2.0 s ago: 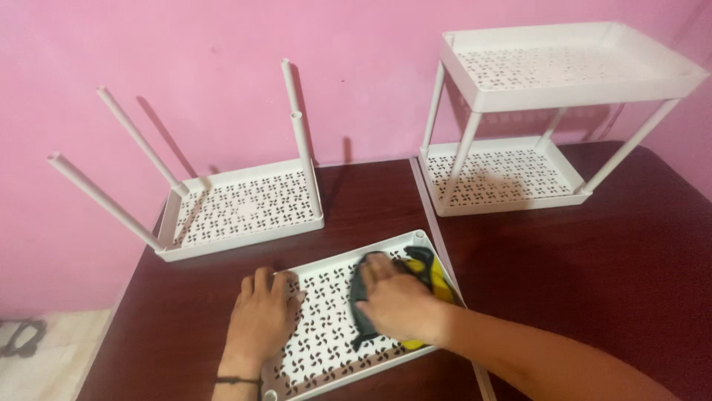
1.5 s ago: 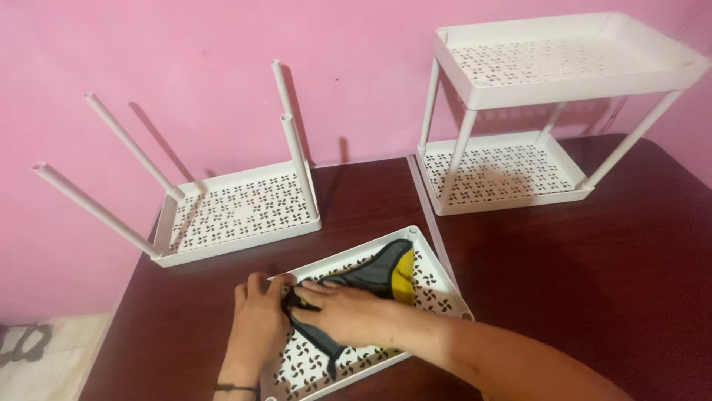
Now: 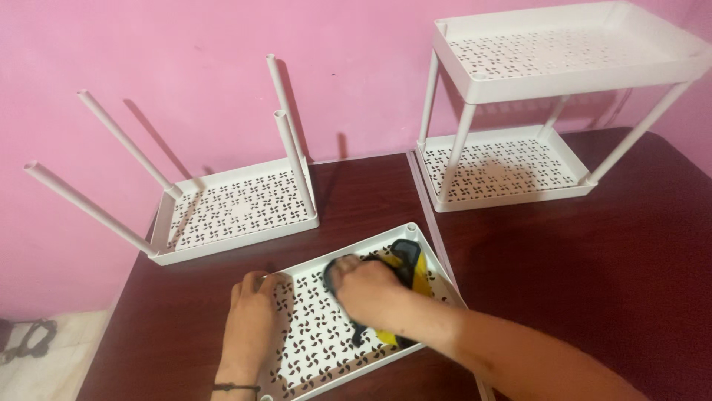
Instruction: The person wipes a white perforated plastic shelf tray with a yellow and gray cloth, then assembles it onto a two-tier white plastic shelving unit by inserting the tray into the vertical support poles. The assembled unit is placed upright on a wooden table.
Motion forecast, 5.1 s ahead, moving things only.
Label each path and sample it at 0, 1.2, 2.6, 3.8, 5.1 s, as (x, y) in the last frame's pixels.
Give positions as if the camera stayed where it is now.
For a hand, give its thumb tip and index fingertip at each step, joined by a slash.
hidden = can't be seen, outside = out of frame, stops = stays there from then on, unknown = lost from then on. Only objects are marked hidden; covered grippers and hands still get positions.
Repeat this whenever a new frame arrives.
white perforated plastic shelf tray: (356, 312) (364, 313) (354, 313) (350, 305) (333, 268)
yellow and gray cloth: (389, 287) (330, 344) (376, 321) (324, 248) (280, 295)
left hand: (266, 302)/(281, 278) (266, 301)/(274, 275) (294, 302)/(285, 276) (255, 278)/(245, 282) (212, 272)/(221, 268)
right hand: (346, 288)/(336, 265) (339, 365)/(306, 383) (358, 333)/(350, 312) (319, 263)/(278, 241) (229, 300)/(222, 271)

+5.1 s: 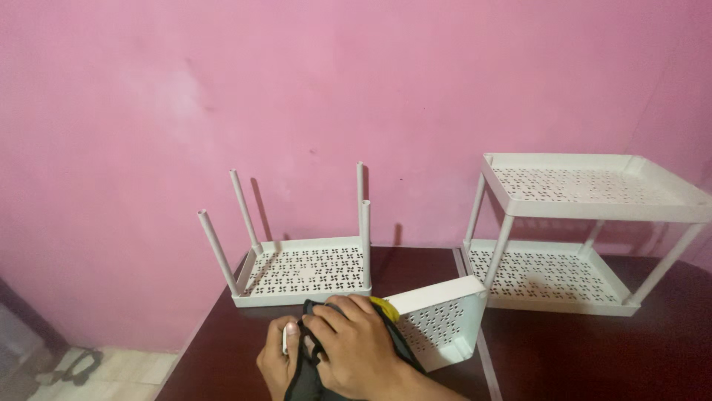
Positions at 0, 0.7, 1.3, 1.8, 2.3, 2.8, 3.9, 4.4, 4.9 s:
white perforated plastic shelf tray: (387, 340) (378, 350) (380, 347) (377, 345) (385, 339) (393, 343) (405, 384) (398, 385) (399, 381)
yellow and gray cloth: (350, 348) (441, 327) (407, 327) (453, 310) (371, 323) (489, 327) (565, 347) (459, 347) (441, 338)
left hand: (291, 322)/(296, 321) (297, 328)/(301, 330) (289, 325)/(294, 321) (290, 324)/(297, 322) (292, 331)/(297, 329) (307, 340)/(309, 335) (324, 356)/(323, 330) (399, 392)/(354, 334) (393, 378)/(357, 327)
right hand: (312, 343)/(311, 318) (432, 298)/(430, 289) (388, 309)/(394, 297) (459, 284)/(458, 278) (340, 336)/(342, 311) (505, 289)/(490, 293) (565, 320)/(562, 305) (421, 368)/(414, 338) (423, 354)/(414, 356)

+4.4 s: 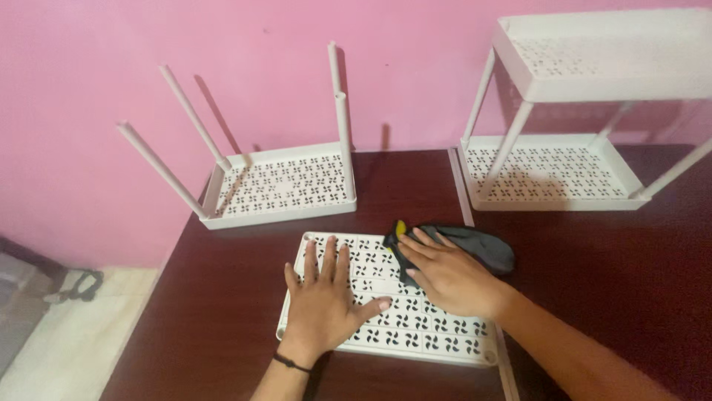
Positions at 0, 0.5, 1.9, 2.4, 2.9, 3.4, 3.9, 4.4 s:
yellow and gray cloth: (454, 252) (435, 245) (474, 251) (355, 234) (393, 235) (375, 237) (435, 245) (426, 236)
left hand: (389, 302)/(338, 245) (382, 289)/(341, 238) (342, 269)/(294, 243) (314, 274)/(291, 244) (318, 267)/(293, 243) (313, 268)/(291, 241) (349, 312)/(295, 238) (350, 311)/(295, 238)
right hand: (412, 275)/(404, 245) (415, 262)/(404, 264) (446, 285)/(420, 250) (330, 264)/(302, 239) (358, 266)/(331, 244) (336, 256)/(303, 230) (401, 267)/(370, 237) (383, 263)/(361, 230)

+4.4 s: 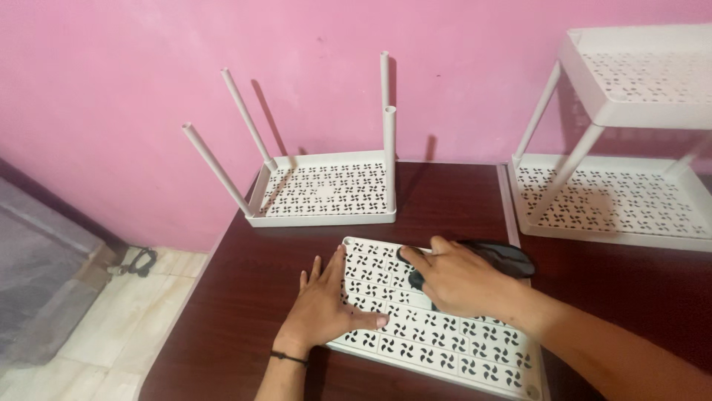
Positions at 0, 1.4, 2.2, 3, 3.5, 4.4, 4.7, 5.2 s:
yellow and gray cloth: (473, 263) (482, 261) (564, 289) (563, 302) (574, 306) (559, 293) (559, 295) (540, 299)
left hand: (386, 329)/(338, 247) (408, 318)/(375, 254) (446, 324)/(400, 250) (446, 323)/(402, 251) (445, 318)/(404, 250) (435, 314)/(396, 253) (434, 312)/(395, 252) (403, 322)/(331, 257)
right hand: (424, 286)/(404, 248) (432, 287)/(403, 254) (524, 298)/(494, 263) (502, 337)/(479, 305) (517, 337)/(476, 306) (510, 317)/(477, 285) (525, 319)/(481, 291) (476, 332)/(449, 293)

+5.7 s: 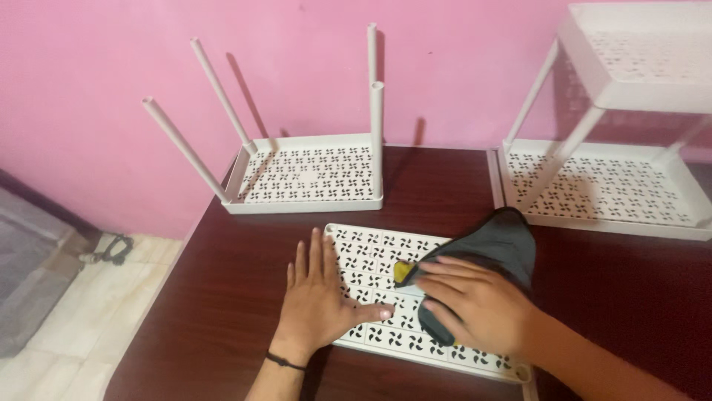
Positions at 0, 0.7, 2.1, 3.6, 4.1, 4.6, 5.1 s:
yellow and gray cloth: (478, 270) (441, 263) (452, 249) stops
left hand: (387, 316)/(322, 235) (383, 314)/(327, 237) (381, 323)/(324, 236) (373, 315)/(314, 234) stops
right hand: (426, 305)/(411, 275) (394, 300)/(376, 269) (363, 250)/(364, 239) (351, 257)/(336, 250) (372, 248)/(360, 241) (377, 272)/(378, 270) (368, 260)/(364, 243)

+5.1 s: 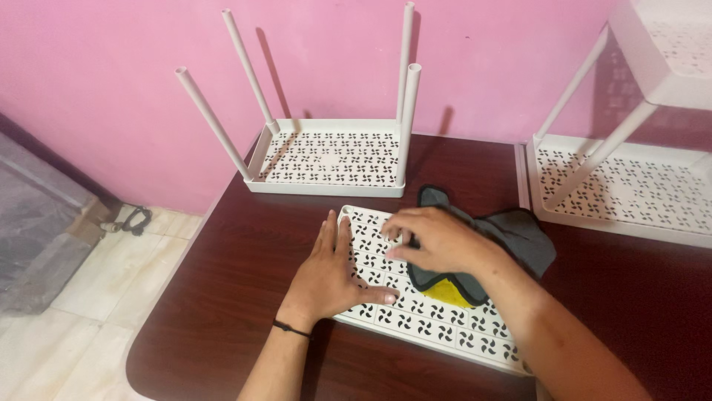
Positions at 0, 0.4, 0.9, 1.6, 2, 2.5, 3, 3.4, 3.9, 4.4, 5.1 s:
white perforated plastic shelf tray: (432, 285) (433, 284) (437, 284) (433, 286) (436, 285) (432, 284) (430, 282) (433, 284) (425, 284) (428, 273) (433, 271)
yellow and gray cloth: (481, 244) (481, 244) (477, 249) (411, 239) (517, 277) (459, 270) (457, 259) (545, 299) (442, 273) (474, 274) (400, 255)
left hand: (394, 303)/(338, 219) (393, 303)/(338, 217) (395, 301)/(339, 219) (375, 316)/(340, 218) (380, 319)/(344, 215) (374, 324)/(341, 221) (375, 319)/(341, 219) (382, 319)/(343, 219) (371, 317)/(336, 226) (356, 327)/(333, 237) (355, 322)/(336, 255)
right hand: (393, 249)/(390, 232) (392, 244)/(381, 238) (467, 286)/(441, 242) (392, 282)/(363, 253) (505, 323)/(488, 295) (420, 301)/(399, 269) (432, 303)/(403, 277) (537, 348)/(496, 314) (394, 319)/(367, 294) (464, 321)/(430, 305) (362, 309)/(342, 279)

